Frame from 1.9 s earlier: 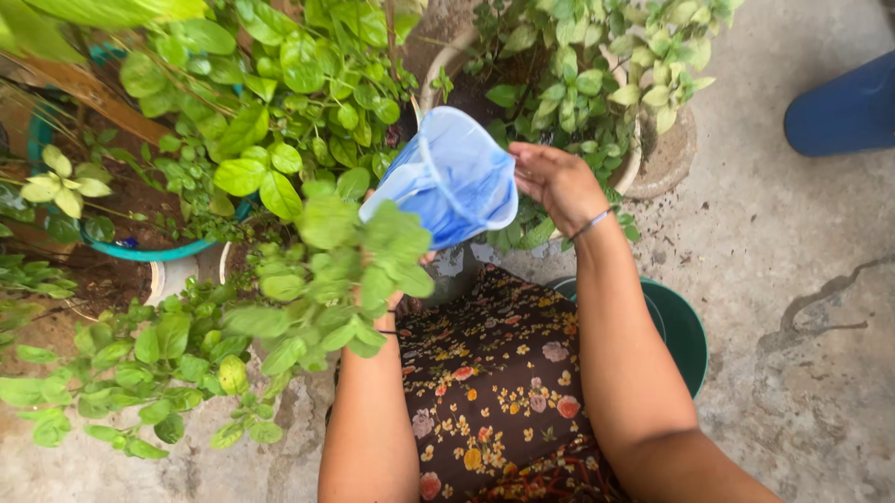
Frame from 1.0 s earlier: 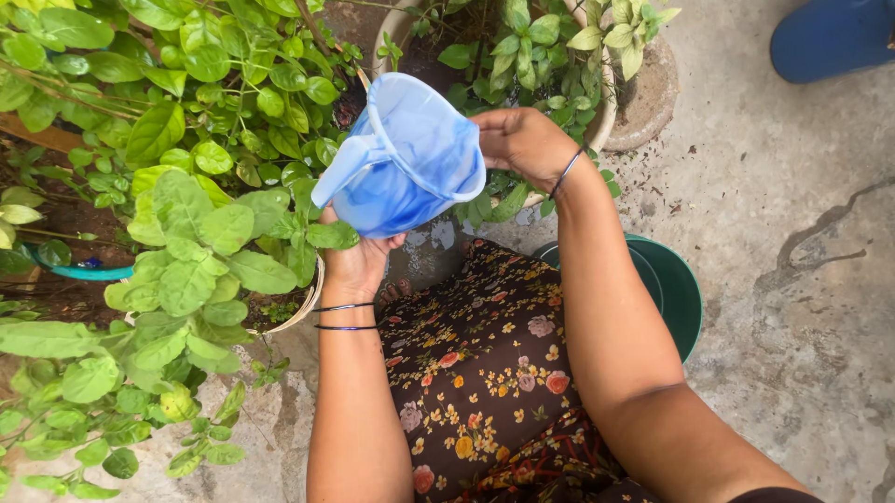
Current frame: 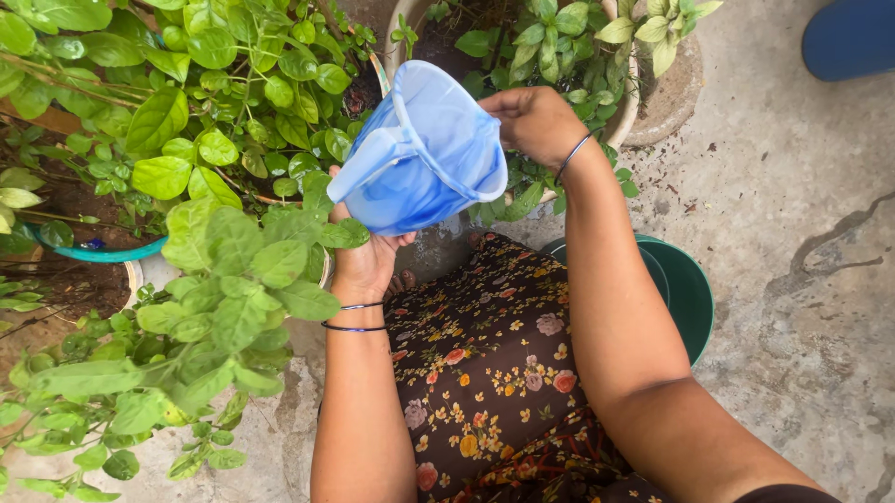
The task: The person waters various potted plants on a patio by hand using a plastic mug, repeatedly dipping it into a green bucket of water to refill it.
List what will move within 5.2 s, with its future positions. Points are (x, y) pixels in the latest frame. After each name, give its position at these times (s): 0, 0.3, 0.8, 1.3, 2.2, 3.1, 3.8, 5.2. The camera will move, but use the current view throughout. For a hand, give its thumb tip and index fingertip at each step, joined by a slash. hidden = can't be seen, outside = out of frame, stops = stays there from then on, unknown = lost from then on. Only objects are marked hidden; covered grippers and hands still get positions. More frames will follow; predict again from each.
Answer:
blue and white marbled plastic mug: (420, 151) (420, 154) (416, 152) (426, 168) (445, 143) (477, 148) (469, 147) (385, 129)
left hand: (329, 177)/(384, 167) (324, 179)/(380, 168) (320, 180)/(374, 165) (328, 183)/(381, 171) (345, 181)/(416, 177) (377, 175)/(442, 180) (370, 175)/(435, 171) (305, 194)/(360, 166)
right hand: (489, 130)/(473, 114) (494, 135)/(472, 123) (485, 145)/(467, 131) (516, 181)/(501, 171) (491, 123)/(488, 117) (537, 133)/(537, 118) (534, 137)/(518, 124) (467, 90)/(456, 58)

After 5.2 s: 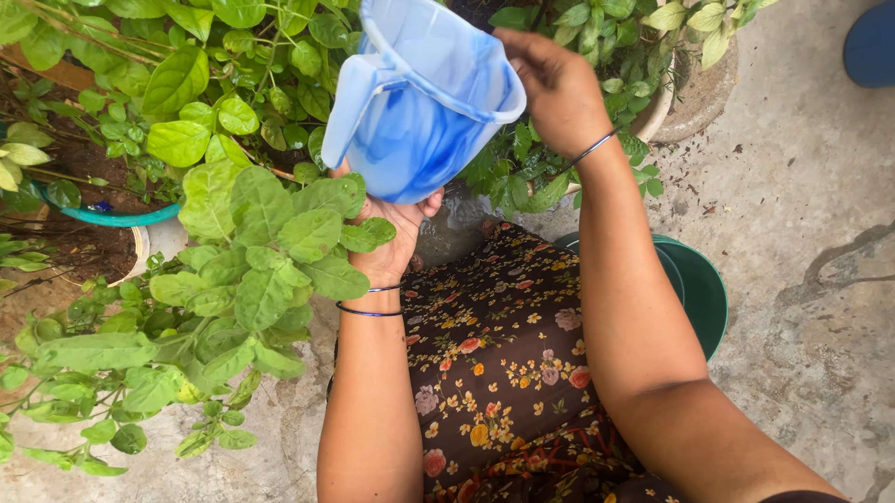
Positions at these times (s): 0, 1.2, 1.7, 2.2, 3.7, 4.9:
blue and white marbled plastic mug: (422, 98) (527, 102) (565, 85) (566, 72) (499, 68) (468, 58)
left hand: (335, 161)/(392, 136) (423, 123)/(478, 130) (445, 122)/(513, 122) (448, 114)/(512, 115) (388, 105)/(459, 103) (367, 108)/(431, 92)
right hand: (511, 63)/(502, 27) (627, 32)/(599, 16) outside outside (633, 21)/outside (618, 26)/(584, 10)

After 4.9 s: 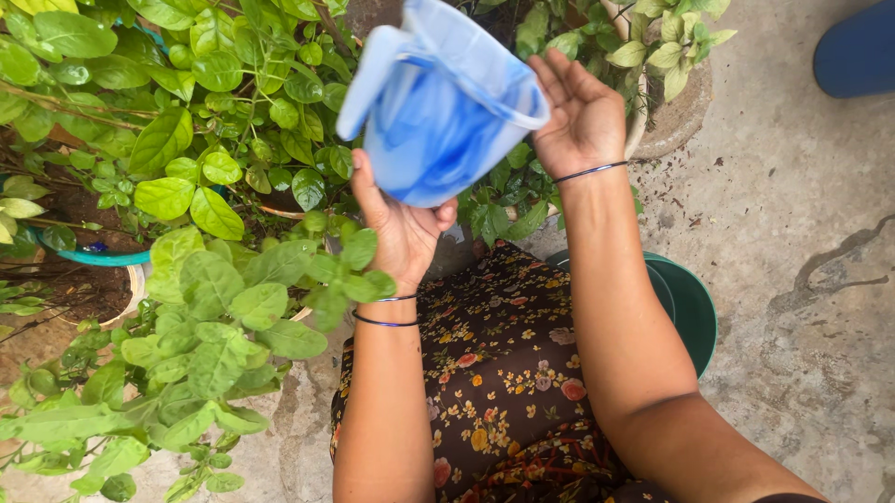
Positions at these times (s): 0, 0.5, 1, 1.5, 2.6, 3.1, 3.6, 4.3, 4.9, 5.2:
blue and white marbled plastic mug: (442, 105) (446, 105) (471, 115) (480, 121) (418, 127) (242, 168) (258, 182) (270, 203) (288, 203) (284, 202)
left hand: (349, 155)/(411, 134) (347, 154)/(419, 134) (370, 154)/(444, 145) (380, 155)/(448, 143) (329, 173)/(395, 154) (169, 258)/(215, 188) (166, 255)/(216, 201) (186, 265)/(236, 218) (217, 258)/(273, 222) (214, 260)/(269, 218)
right hand: (583, 65)/(553, 50) (616, 45)/(587, 18) (600, 48)/(568, 26) (548, 78)/(533, 61) (503, 54)/(468, 25) (389, 100)/(344, 81) (356, 136)/(320, 132) (369, 128)/(345, 121) (368, 125)/(341, 120) (370, 122)/(340, 115)

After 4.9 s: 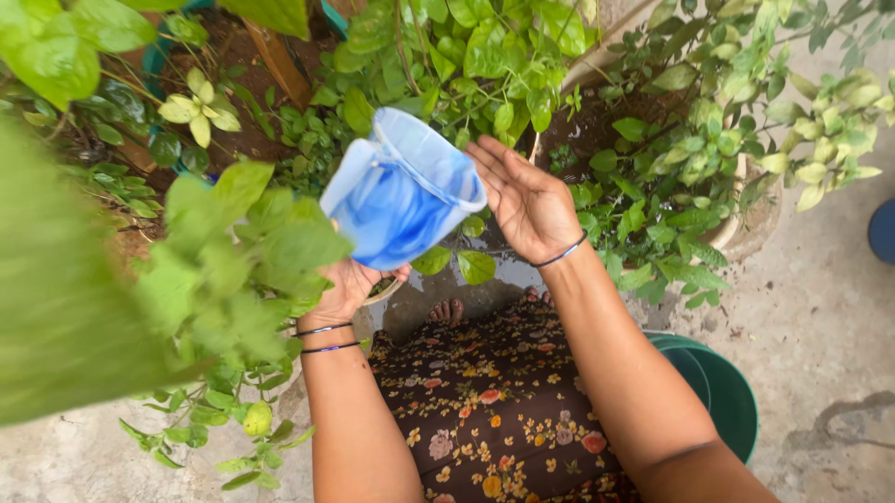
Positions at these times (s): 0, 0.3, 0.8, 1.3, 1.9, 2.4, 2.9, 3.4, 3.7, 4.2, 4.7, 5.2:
blue and white marbled plastic mug: (403, 191) (404, 190) (428, 186) (405, 186) (416, 183) (411, 187) (404, 189) (418, 185) (420, 183) (427, 183) (421, 185) (418, 189)
left hand: (329, 216)/(379, 203) (331, 217)/(381, 199) (343, 224)/(411, 217) (317, 211)/(361, 192) (304, 224)/(356, 194) (324, 218)/(380, 201) (313, 216)/(359, 202) (325, 232)/(358, 201) (335, 223)/(366, 196) (333, 229)/(363, 199) (318, 228)/(353, 189) (325, 217)/(343, 183)

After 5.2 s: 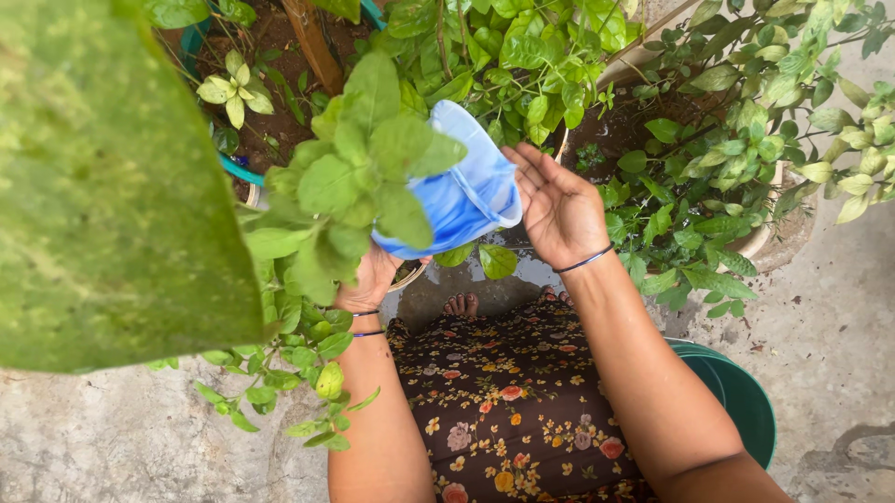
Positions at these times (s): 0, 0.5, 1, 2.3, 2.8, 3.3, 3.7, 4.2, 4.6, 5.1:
blue and white marbled plastic mug: (445, 184) (440, 183) (440, 182) (438, 176) (422, 171) (434, 174) (443, 179) (450, 186) (468, 192) (460, 116)
left hand: (352, 207)/(370, 175) (342, 209)/(379, 182) (339, 207)/(383, 180) (335, 202)/(390, 172) (342, 204)/(390, 175) (344, 202)/(390, 178) (343, 211)/(371, 176) (344, 212)/(383, 179) (348, 222)/(380, 192) (340, 189)/(390, 140)
right hand: (552, 153)/(519, 145) (553, 152)/(520, 141) (548, 154)/(513, 143) (549, 152)/(511, 143) (548, 152)/(511, 142) (547, 153)/(509, 142) (548, 153)/(510, 143) (549, 157)/(515, 145) (547, 160)/(513, 150) (585, 120)/(554, 81)

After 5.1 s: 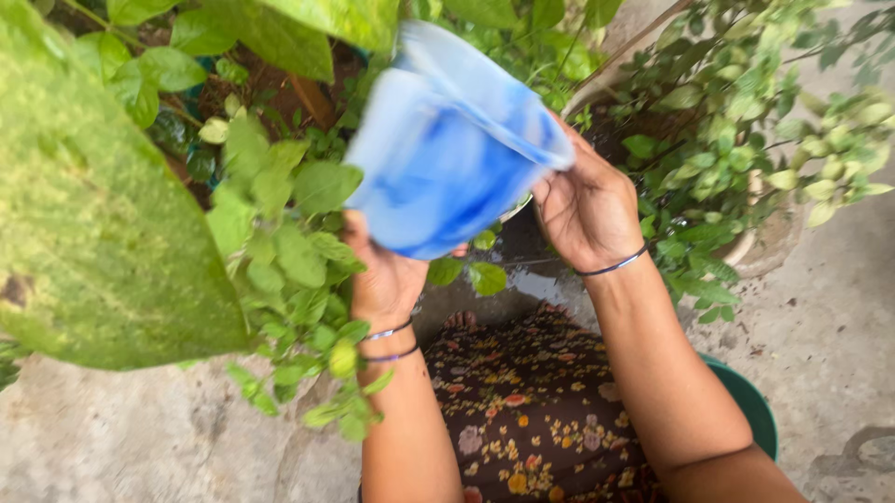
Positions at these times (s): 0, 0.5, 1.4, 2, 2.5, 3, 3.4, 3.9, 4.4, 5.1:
blue and white marbled plastic mug: (450, 144) (435, 122) (470, 201) (489, 104) (483, 58) (535, 38) (537, 38) (537, 41) (535, 35) (527, 45)
left hand: (343, 215)/(388, 168) (335, 193)/(383, 150) (370, 218)/(404, 195) (391, 130)/(439, 117) (377, 95)/(435, 86) (385, 123)/(449, 106) (383, 128)/(456, 111) (392, 117)/(453, 112) (384, 114)/(447, 110) (381, 122)/(444, 112)
right hand: (566, 142)/(536, 108) (574, 129)/(537, 112) (596, 311)/(594, 320) (594, 299)/(592, 301) (594, 72)/(555, 62) outside outside outside outside outside

